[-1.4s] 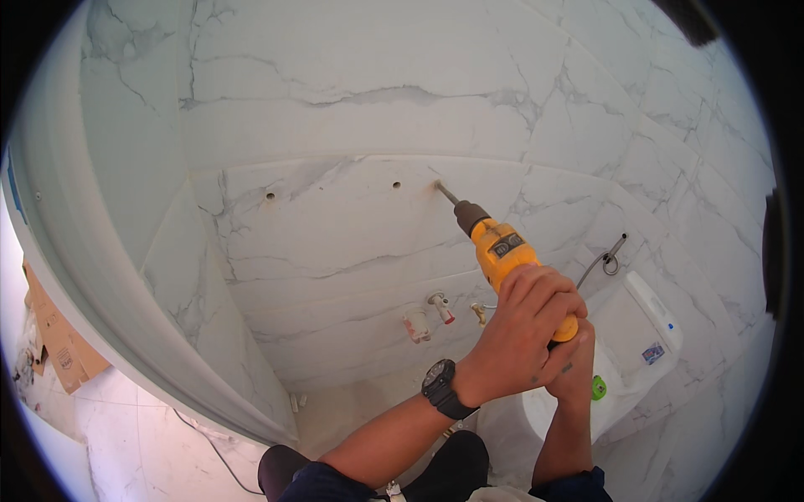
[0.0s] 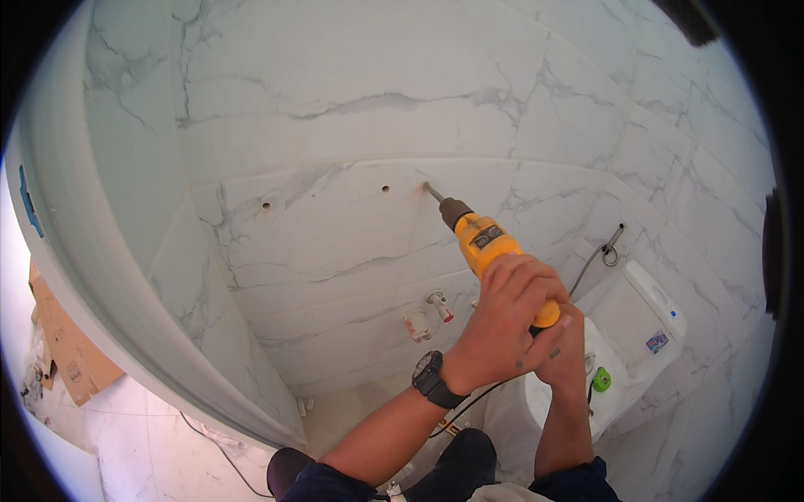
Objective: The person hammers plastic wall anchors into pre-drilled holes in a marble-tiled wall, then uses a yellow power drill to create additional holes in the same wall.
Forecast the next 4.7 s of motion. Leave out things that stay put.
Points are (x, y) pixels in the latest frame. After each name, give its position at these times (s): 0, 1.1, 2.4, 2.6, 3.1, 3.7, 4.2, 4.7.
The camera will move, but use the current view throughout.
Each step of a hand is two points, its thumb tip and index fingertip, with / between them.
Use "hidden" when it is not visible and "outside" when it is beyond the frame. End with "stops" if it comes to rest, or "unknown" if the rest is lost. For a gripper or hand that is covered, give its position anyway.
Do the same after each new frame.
yellow power drill: (486, 245) (495, 256) (468, 315) (464, 319) (424, 325) (386, 336) (315, 310) (349, 288)
left hand: (560, 319)/(560, 294) (567, 323)/(565, 302) (506, 394)/(518, 375) (480, 386)/(478, 360) (431, 359)/(409, 339) (390, 360)/(392, 351) (288, 315)/(335, 311) (325, 294)/(372, 298)
right hand: (519, 322)/(522, 298) (524, 323)/(526, 303) (487, 376)/(475, 358) (480, 384)/(463, 359) (435, 381)/(429, 361) (389, 410)/(397, 368) (320, 389)/(354, 320) (347, 371)/(388, 304)

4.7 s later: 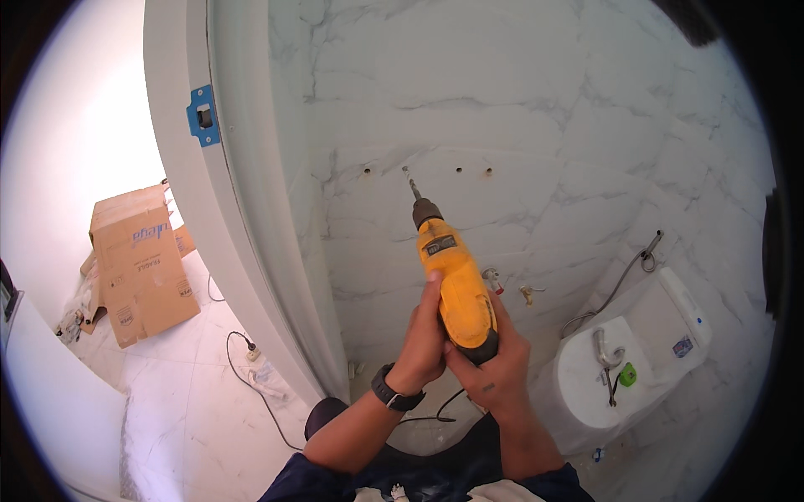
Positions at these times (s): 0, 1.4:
yellow power drill: (450, 270) (456, 254)
left hand: (428, 273)/(463, 280) (511, 291)/(505, 266)
right hand: (444, 343)/(483, 287) (462, 333)/(487, 278)

